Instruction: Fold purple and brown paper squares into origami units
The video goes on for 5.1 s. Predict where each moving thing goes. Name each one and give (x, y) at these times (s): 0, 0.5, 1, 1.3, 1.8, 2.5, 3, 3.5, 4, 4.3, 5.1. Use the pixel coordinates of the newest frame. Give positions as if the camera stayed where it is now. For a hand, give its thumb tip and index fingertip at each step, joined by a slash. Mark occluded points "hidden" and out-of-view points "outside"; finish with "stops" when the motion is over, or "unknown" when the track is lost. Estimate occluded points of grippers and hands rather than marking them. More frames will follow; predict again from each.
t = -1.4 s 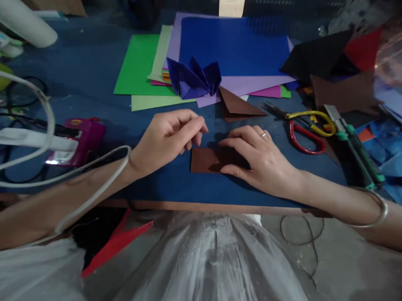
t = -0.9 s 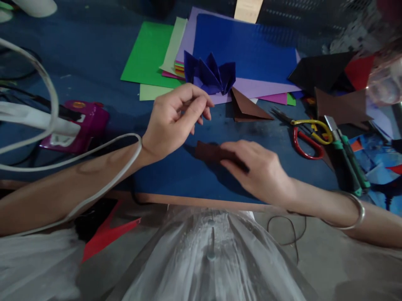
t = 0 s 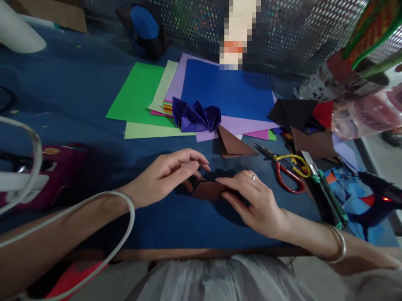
brown paper square: (211, 191) (211, 188) (220, 182) (222, 180) (217, 183) (216, 181) (214, 179) (217, 188) (219, 188) (218, 186) (216, 183)
left hand: (204, 164)/(209, 167) (211, 169)/(216, 174) (197, 164)/(207, 158) (193, 172)/(204, 155) (212, 189)/(220, 181) (211, 207)/(219, 190) (210, 191)/(214, 168) (206, 220)/(216, 221) (207, 220)/(215, 220) (208, 219)/(212, 219) (210, 220)/(210, 220)
right hand: (225, 192)/(215, 183) (231, 191)/(215, 180) (235, 201)/(227, 213) (234, 196)/(231, 206) (228, 199)/(225, 206) (221, 207)/(221, 201) (227, 200)/(224, 204) (234, 206)/(229, 215) (229, 209)/(231, 208) (223, 198)/(231, 200) (221, 192)/(232, 197)

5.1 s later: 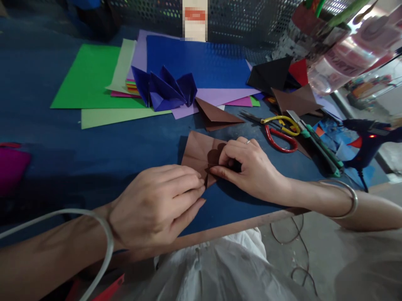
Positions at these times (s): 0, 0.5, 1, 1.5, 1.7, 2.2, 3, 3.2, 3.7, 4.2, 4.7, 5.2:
left hand: (203, 195)/(205, 197) (201, 194)/(203, 194) (208, 202)/(214, 185) (207, 198)/(216, 184) (206, 198)/(215, 185) (211, 194)/(214, 183) (212, 196)/(214, 186) (210, 194)/(213, 184) (207, 194)/(213, 183) (209, 195)/(213, 184) (207, 205)/(216, 193) (170, 167)/(209, 164)
right hand: (212, 167)/(225, 169) (211, 167)/(225, 169) (212, 167)/(225, 167) (211, 169)/(218, 154) (212, 169)/(219, 160) (214, 164)/(226, 166) (222, 164)/(220, 151) (225, 160)/(221, 152) (230, 158)/(221, 162) (218, 167)/(219, 161) (219, 166)/(220, 162) (225, 164)/(223, 167)

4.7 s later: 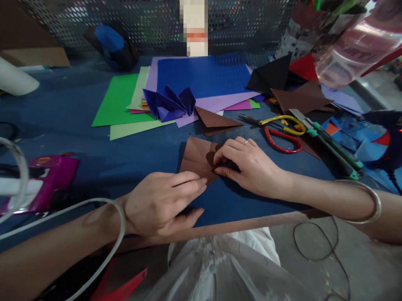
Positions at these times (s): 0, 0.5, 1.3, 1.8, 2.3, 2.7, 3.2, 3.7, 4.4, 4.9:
brown paper square: (202, 159) (201, 165) (205, 166) (210, 166) (210, 165) (210, 165) (208, 165) (207, 165) stops
left hand: (201, 204)/(209, 193) (170, 169)/(204, 166) (195, 184)/(201, 187) (205, 173)/(204, 175) (203, 173)/(199, 176) (202, 175)/(194, 177) (201, 175)/(191, 178) (200, 175)/(185, 174) (201, 170)/(185, 173) (198, 169)/(183, 156)
right hand: (216, 167)/(217, 164) (220, 166)/(219, 169) (225, 182)/(209, 188) (223, 192)/(210, 197) (222, 192)/(210, 195) (223, 191)/(210, 195) (225, 189)/(206, 193) (222, 192)/(203, 194) stops

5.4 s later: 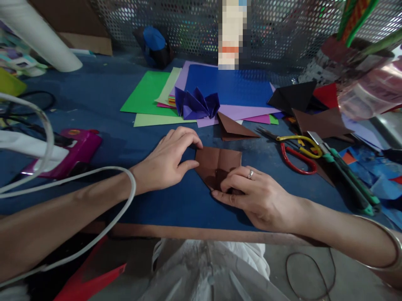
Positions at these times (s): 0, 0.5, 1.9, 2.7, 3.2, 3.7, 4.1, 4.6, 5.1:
left hand: (196, 159)/(199, 150) (202, 187)/(218, 190) (201, 204)/(225, 197) (211, 204)/(225, 192) (210, 206)/(222, 192) (213, 208)/(222, 192) (216, 209)/(222, 193) (208, 174)/(204, 174) (208, 173)/(206, 174)
right hand: (233, 198)/(214, 195) (237, 188)/(216, 189) (218, 170)/(225, 173) (217, 172)/(224, 170) (222, 172)/(230, 159) (239, 156)/(233, 155) (239, 151)/(232, 147) (239, 172)/(229, 172) (241, 187)/(220, 180)

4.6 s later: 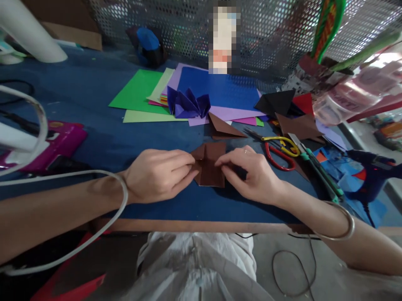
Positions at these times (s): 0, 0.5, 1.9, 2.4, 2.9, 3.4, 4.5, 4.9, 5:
right hand: (226, 168)/(217, 168) (229, 182)/(209, 176) (214, 189)/(214, 185) (206, 172)/(212, 172) (207, 173)/(213, 173) (207, 172)/(214, 171) (202, 177)/(216, 163) (210, 172)/(220, 162) (210, 175)/(219, 163)

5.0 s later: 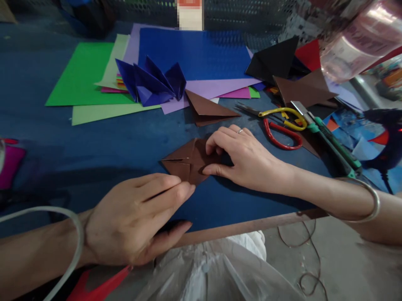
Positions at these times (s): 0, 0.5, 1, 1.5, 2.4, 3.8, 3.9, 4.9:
brown paper square: (192, 161) (193, 161) (194, 161) (195, 160) (203, 181) (192, 167) (191, 167) (188, 163)
left hand: (187, 213)/(198, 196) (188, 214)/(194, 192) (194, 210)/(194, 193) (187, 193)/(182, 184) (190, 195)/(188, 172) (182, 202)/(193, 195) (183, 204)/(193, 197) (187, 207)/(196, 192)
right hand: (201, 172)/(210, 156) (198, 177)/(203, 154) (215, 158)/(204, 136) (220, 140)/(206, 138) (234, 165)/(194, 158) (212, 183)/(206, 184) (210, 185)/(206, 183) (202, 166)/(210, 170)

